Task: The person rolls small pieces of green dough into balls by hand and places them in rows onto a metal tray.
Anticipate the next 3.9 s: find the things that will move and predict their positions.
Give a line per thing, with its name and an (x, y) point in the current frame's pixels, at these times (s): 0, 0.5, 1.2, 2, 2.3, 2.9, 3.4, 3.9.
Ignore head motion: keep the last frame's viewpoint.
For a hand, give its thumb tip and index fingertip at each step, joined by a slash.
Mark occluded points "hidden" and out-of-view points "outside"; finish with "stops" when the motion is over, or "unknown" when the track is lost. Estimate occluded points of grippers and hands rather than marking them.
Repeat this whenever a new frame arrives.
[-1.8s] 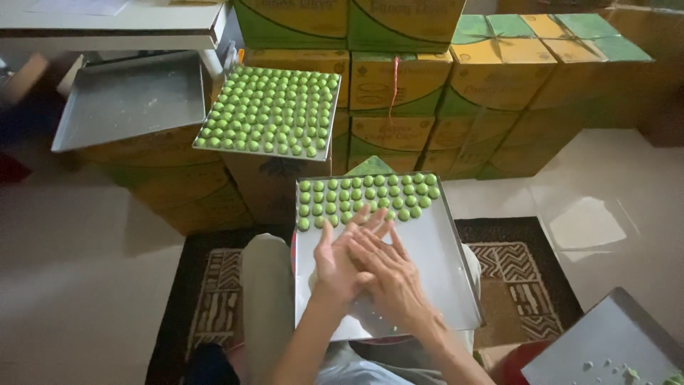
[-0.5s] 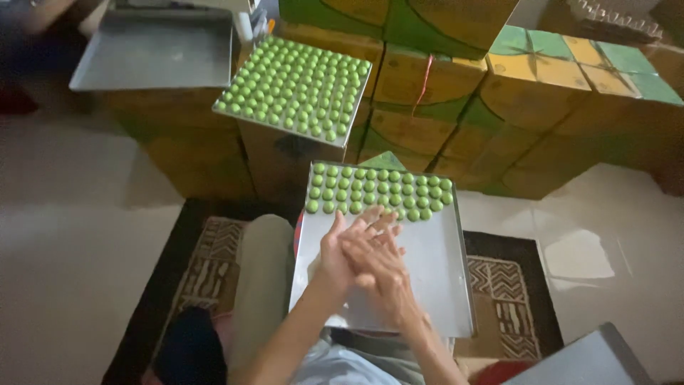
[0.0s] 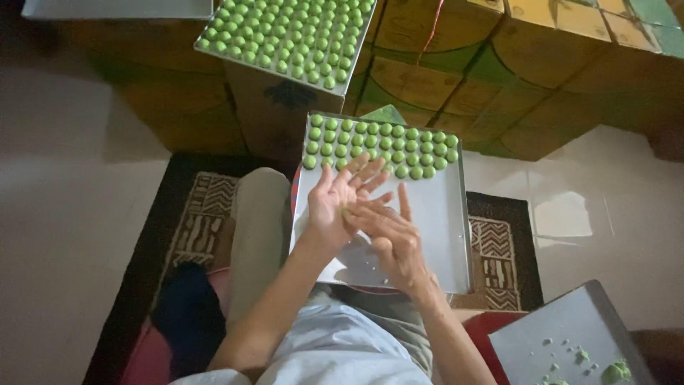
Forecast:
green dough ball: (348, 211) (382, 203) (383, 204) hidden hidden hidden (385, 200) (395, 202)
left hand: (322, 160)/(365, 153) (367, 178)/(394, 188) (372, 177)/(392, 214) (340, 173)/(391, 169) (338, 172)/(392, 166) (339, 167)/(390, 163) (365, 177)/(400, 177) (388, 182)/(418, 201)
right hand: (372, 238)/(342, 215) (370, 212)/(381, 192) (365, 217)/(373, 193) (355, 230)/(345, 206) (356, 262)/(339, 209) (362, 256)/(344, 217) (379, 212)/(385, 186) (378, 215)/(389, 193)

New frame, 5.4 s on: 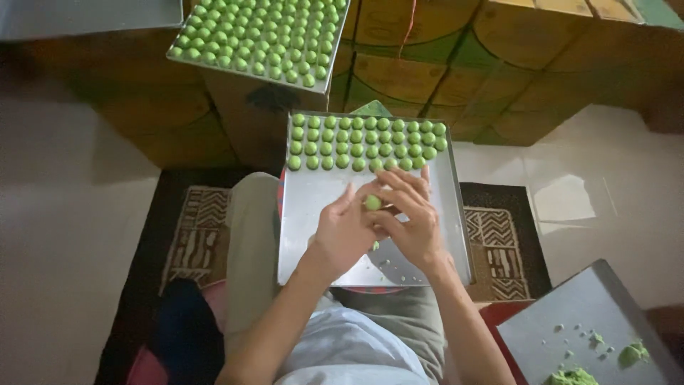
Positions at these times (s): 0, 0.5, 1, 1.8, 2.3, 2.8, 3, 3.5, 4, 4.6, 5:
green dough ball: (372, 202) (431, 176) (446, 154) (443, 160) (443, 161) hidden hidden hidden (442, 159) stops
green dough ball: (415, 151) (415, 151) (415, 151) (415, 151) (415, 151) (415, 151) (414, 151) (377, 183) (377, 185) hidden hidden
left hand: (349, 181)/(386, 178) (352, 190)/(377, 187) (336, 201)/(357, 194) (335, 203)/(353, 197) (336, 204)/(352, 196) (339, 204)/(356, 197) (354, 201)/(368, 191) (382, 183)/(391, 175) (378, 182)/(395, 184) (345, 164)/(386, 158) (329, 168)/(386, 154)
right hand: (366, 215)/(373, 189) (420, 185)/(429, 169) (440, 162)/(447, 147) (455, 169)/(449, 156) (442, 160)/(445, 150) (412, 155)/(420, 151) (414, 151)/(419, 145) (379, 196)/(386, 165) (385, 197)/(386, 177) (344, 276)/(325, 219) (359, 224)/(341, 199)

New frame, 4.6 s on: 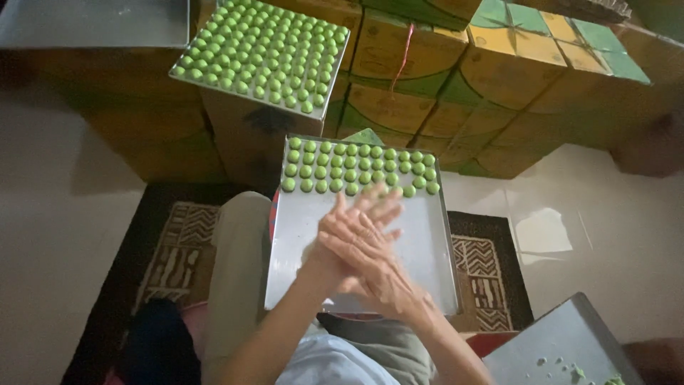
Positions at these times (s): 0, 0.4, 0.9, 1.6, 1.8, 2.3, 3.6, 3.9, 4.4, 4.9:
green dough ball: hidden hidden hidden hidden hidden (366, 220) (401, 194) (415, 176) stops
left hand: (342, 187)/(380, 183) (327, 190)/(381, 180) (314, 187)/(361, 173) (324, 191)/(374, 182) (319, 185)/(366, 175) (332, 189)/(379, 187) (360, 209)/(388, 210) (353, 219)/(371, 216) stops
right hand: (338, 296)/(321, 239) (354, 245)/(338, 220) (365, 257)/(337, 241) (355, 259)/(331, 238) (360, 261)/(342, 235) (365, 233)/(362, 209) (398, 203)/(406, 188) (412, 178)/(423, 171) (418, 176)/(420, 175) (432, 181)/(420, 177)

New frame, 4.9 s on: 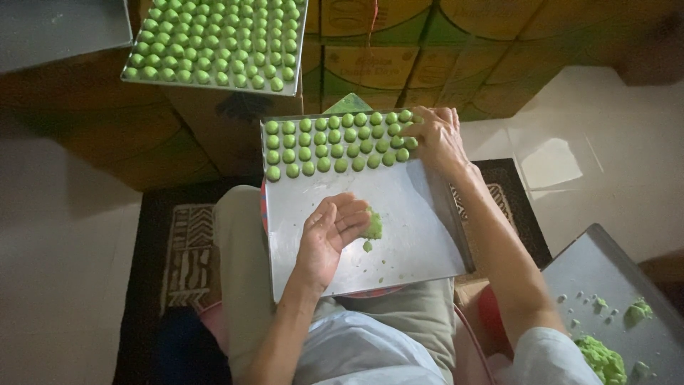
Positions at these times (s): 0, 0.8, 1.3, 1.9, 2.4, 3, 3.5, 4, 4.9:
green dough ball: (410, 142) (368, 194) (366, 201) (342, 204) hidden hidden hidden (353, 203) (355, 203)
left hand: (333, 203)/(352, 195) (364, 194)/(367, 178) (364, 201)/(372, 191) (303, 180)/(346, 158) (291, 180)/(333, 153) (283, 183)/(329, 154) (301, 181)/(352, 163) (322, 182)/(367, 169) (348, 185)/(377, 207)
right hand: (416, 139)/(404, 137) (366, 203)/(363, 183) (361, 214)/(361, 191) (344, 256)/(327, 217) (325, 265)/(309, 241) (339, 246)/(320, 223) (335, 247)/(319, 218) (354, 213)/(352, 190) (355, 214)/(358, 190)

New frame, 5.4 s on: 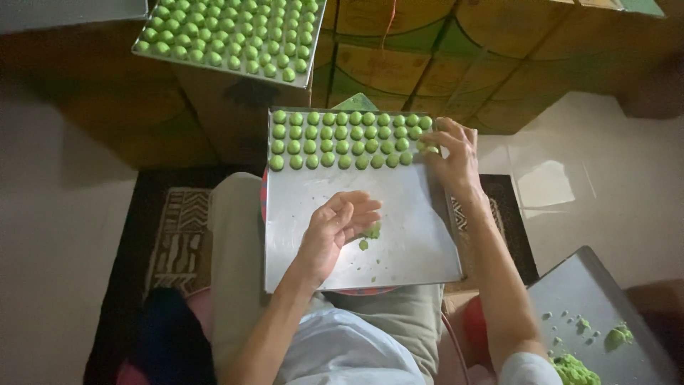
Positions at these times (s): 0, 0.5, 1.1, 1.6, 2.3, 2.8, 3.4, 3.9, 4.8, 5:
green dough ball: (430, 151) (420, 148) (420, 149) (417, 139) stops
small piece of green dough: hidden hidden hidden hidden (374, 208) (377, 201) (364, 202) (357, 201) (364, 204) (369, 204)
left hand: (353, 201)/(367, 194) (348, 203)/(362, 194) (341, 200)/(353, 192) (331, 192)/(341, 182) (342, 195)/(350, 185) (360, 204)/(365, 187) (366, 203)/(368, 193) stops
right hand: (421, 155)/(423, 137) (423, 153)/(418, 140) (428, 153)/(417, 144) (378, 222)/(377, 198) (377, 215)/(376, 206) (379, 206)/(382, 194) (371, 213)/(367, 202) (370, 212)/(363, 201) (370, 209)/(363, 202) (372, 207)/(370, 201)

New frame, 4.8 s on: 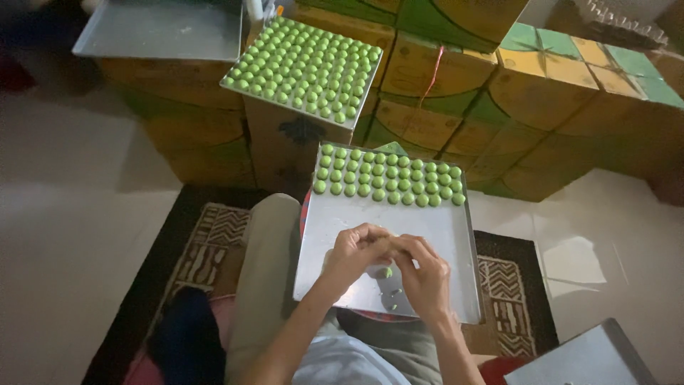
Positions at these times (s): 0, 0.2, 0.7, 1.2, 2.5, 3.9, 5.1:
left hand: (392, 241)/(393, 240) (389, 242)/(392, 239) (380, 234)/(387, 228) (387, 238)/(395, 237) (386, 240)/(396, 236) (387, 236)/(408, 239) (338, 213)/(391, 208)
right hand: (396, 252)/(390, 244) (397, 251)/(396, 245) (395, 244)/(394, 229) (389, 249)/(387, 235) (411, 244)/(405, 239) (395, 249)/(389, 233) (368, 266)/(360, 237)

